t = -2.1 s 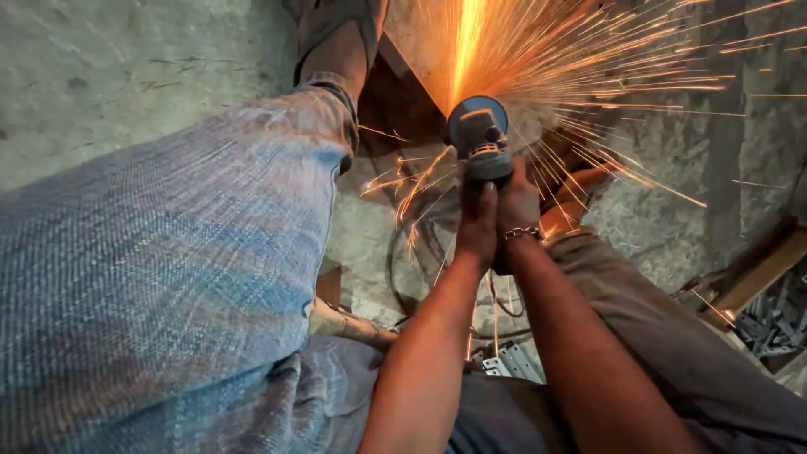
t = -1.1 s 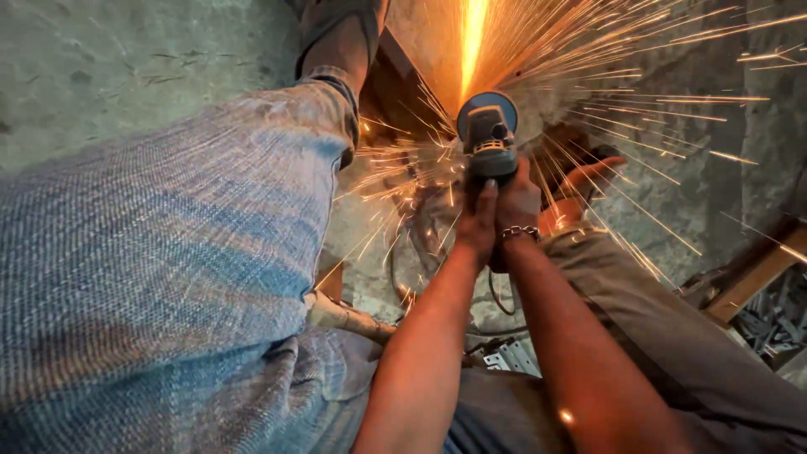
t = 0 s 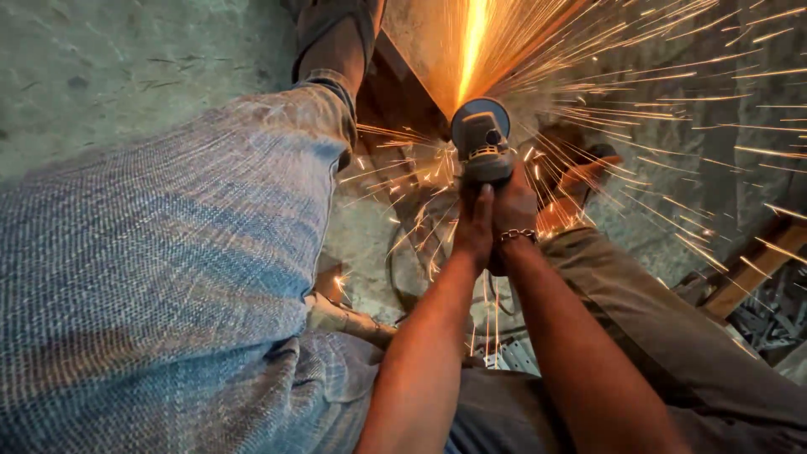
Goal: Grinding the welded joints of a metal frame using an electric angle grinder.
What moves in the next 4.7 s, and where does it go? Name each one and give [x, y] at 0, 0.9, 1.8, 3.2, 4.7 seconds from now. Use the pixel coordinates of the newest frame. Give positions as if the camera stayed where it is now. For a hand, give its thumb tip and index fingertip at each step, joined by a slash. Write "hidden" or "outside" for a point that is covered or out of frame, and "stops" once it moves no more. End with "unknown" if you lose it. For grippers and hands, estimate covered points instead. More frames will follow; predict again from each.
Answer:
teal angle grinder with blue disc: [487, 168] [485, 171] [484, 173] [474, 178] [473, 180]
right hand: [489, 181]/[508, 170] [490, 180]/[504, 172] [483, 185]/[500, 172] [479, 189]/[495, 174] [479, 190]/[493, 180]

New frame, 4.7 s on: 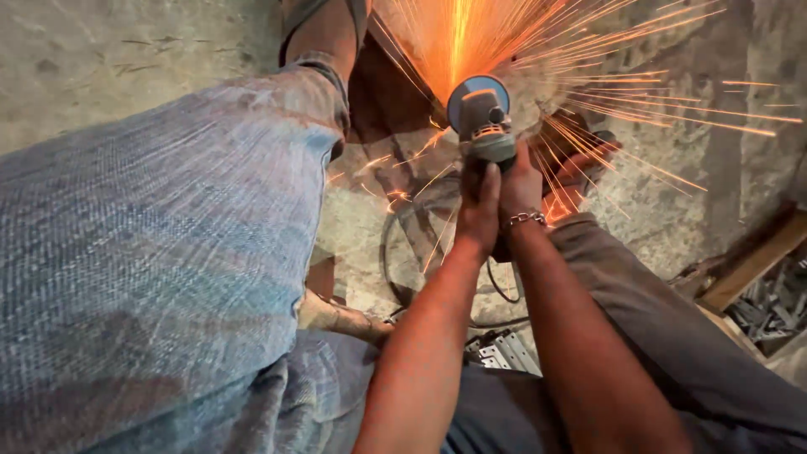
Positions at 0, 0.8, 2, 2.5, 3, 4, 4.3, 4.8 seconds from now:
teal angle grinder with blue disc: [489, 150] [500, 147] [488, 152] [485, 157] [489, 150] [479, 145] [466, 147] [464, 150]
left hand: [494, 169]/[481, 151] [487, 167]/[479, 147] [490, 177]/[476, 162] [487, 179]/[477, 156] [485, 177]/[473, 156] [476, 168]/[464, 151] [469, 172]/[458, 155] [467, 172]/[462, 160]
right hand: [496, 161]/[512, 149] [491, 158]/[515, 146] [499, 166]/[515, 149] [489, 169]/[511, 147] [486, 164]/[506, 150] [478, 161]/[497, 147] [469, 162]/[489, 145] [467, 164]/[487, 147]

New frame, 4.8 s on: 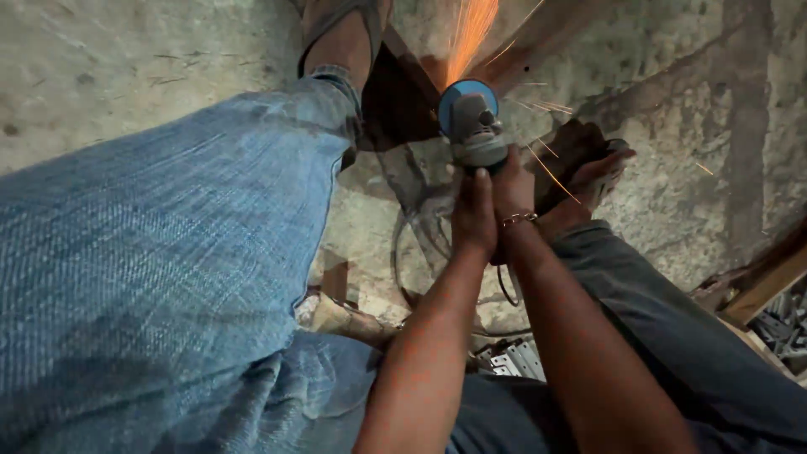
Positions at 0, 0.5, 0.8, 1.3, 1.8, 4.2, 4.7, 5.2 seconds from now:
teal angle grinder with blue disc: [480, 153] [480, 156] [504, 154] [481, 157] [486, 155] hidden hidden hidden
rusty welded metal frame: [416, 73] [416, 73] [416, 73] [416, 73] [416, 73] outside outside hidden
left hand: [483, 175]/[479, 163] [481, 176]/[465, 161] [504, 177]/[479, 177] [486, 177]/[474, 162] [489, 180]/[464, 171] [409, 9]/outside outside outside
right hand: [484, 167]/[504, 150] [487, 166]/[501, 159] [482, 170]/[519, 165] [498, 162]/[504, 163] [486, 171]/[506, 160] unknown

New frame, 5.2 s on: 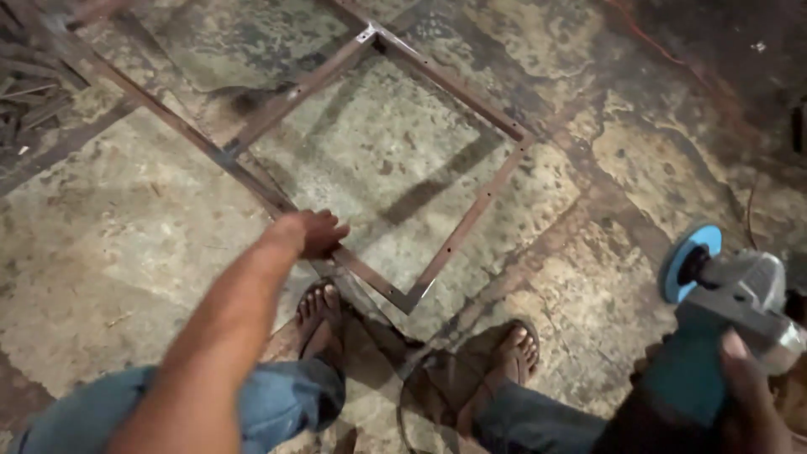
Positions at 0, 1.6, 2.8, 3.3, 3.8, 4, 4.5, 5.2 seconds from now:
teal angle grinder with blue disc: hidden [651, 341] hidden hidden [711, 332] [702, 367] [580, 412] [549, 417]
rusty welded metal frame: [303, 91] [369, 113] [244, 41] [250, 28] [220, 28] [251, 54] [352, 80] [472, 189]
left hand: [333, 251]/[340, 239] [374, 57]/[390, 58] [435, 142]/[432, 130] [453, 121]/[456, 112] [428, 129]/[422, 123] [440, 150]/[438, 132] [460, 169]/[438, 141] [453, 165]/[453, 151]

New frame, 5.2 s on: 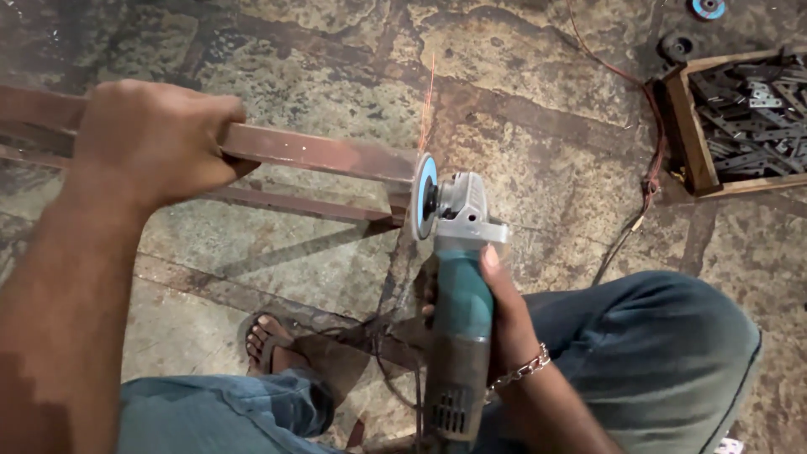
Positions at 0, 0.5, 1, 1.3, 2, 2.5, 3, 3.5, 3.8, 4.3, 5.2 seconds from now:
teal angle grinder with blue disc: [463, 290] [470, 287] [464, 289] [463, 285] [467, 289] [470, 296] [472, 267] [470, 285] [508, 295] [515, 316] [431, 301]
rusty welded metal frame: [240, 158] [239, 166] [231, 172] [233, 180] [234, 179] [242, 178] [331, 163] [289, 188] [237, 193] [88, 213] [97, 194]
left hand: [235, 142]/[219, 131] [249, 150]/[218, 142] [241, 163]/[213, 153] [256, 177]/[221, 165] [252, 166]/[226, 158] [266, 175]/[235, 157] [271, 195]/[257, 171] [252, 200]/[241, 174] [251, 168]/[212, 182] [209, 263]/[187, 253] [242, 280]/[228, 267]
right hand: [493, 251]/[436, 264] [497, 255]/[444, 270] [479, 278]/[448, 261] [484, 272]/[451, 263] [493, 277]/[444, 271] [493, 285]/[454, 262] [491, 276]/[458, 254] [490, 285]/[459, 268] [534, 290]/[498, 278] [531, 310]/[516, 283] [437, 293]/[425, 282]

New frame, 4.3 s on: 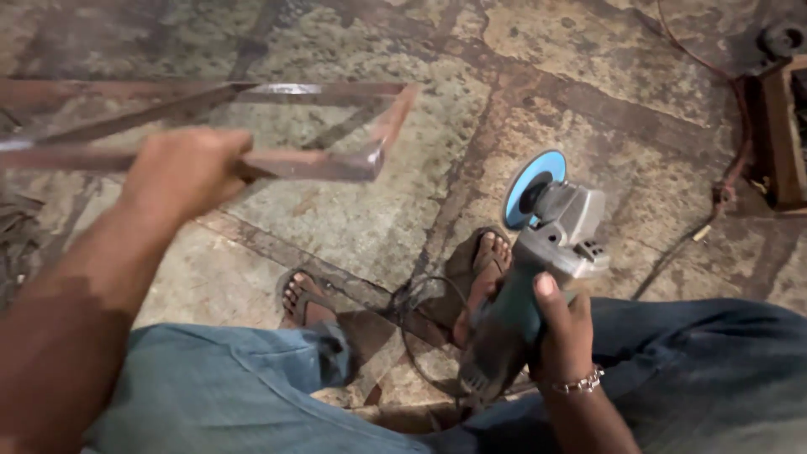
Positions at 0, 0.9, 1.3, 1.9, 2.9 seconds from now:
teal angle grinder with blue disc: [527, 285] [448, 257] [444, 256] stops
rusty welded metal frame: [158, 113] [166, 97] [178, 87] [188, 87] [196, 86]
left hand: [252, 180]/[235, 167] [278, 201]/[268, 187] stops
right hand: [543, 281]/[536, 254] [455, 249]/[447, 240] [453, 248]/[442, 237] [452, 246]/[433, 236] [459, 241]/[425, 242]

